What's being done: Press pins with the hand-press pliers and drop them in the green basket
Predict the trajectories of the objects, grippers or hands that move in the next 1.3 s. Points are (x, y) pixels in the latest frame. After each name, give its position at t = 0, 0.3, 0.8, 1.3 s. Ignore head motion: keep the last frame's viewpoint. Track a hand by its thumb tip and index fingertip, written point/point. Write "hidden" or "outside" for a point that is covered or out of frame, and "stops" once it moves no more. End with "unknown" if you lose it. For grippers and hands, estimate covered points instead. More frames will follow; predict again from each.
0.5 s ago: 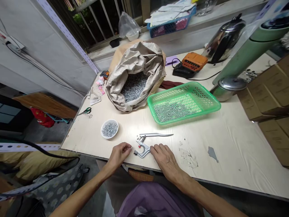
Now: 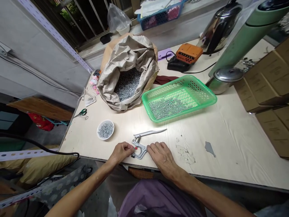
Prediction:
right hand: (152, 150)/(148, 149) (153, 150)/(149, 151) (153, 151)/(149, 152) (154, 141)/(146, 136)

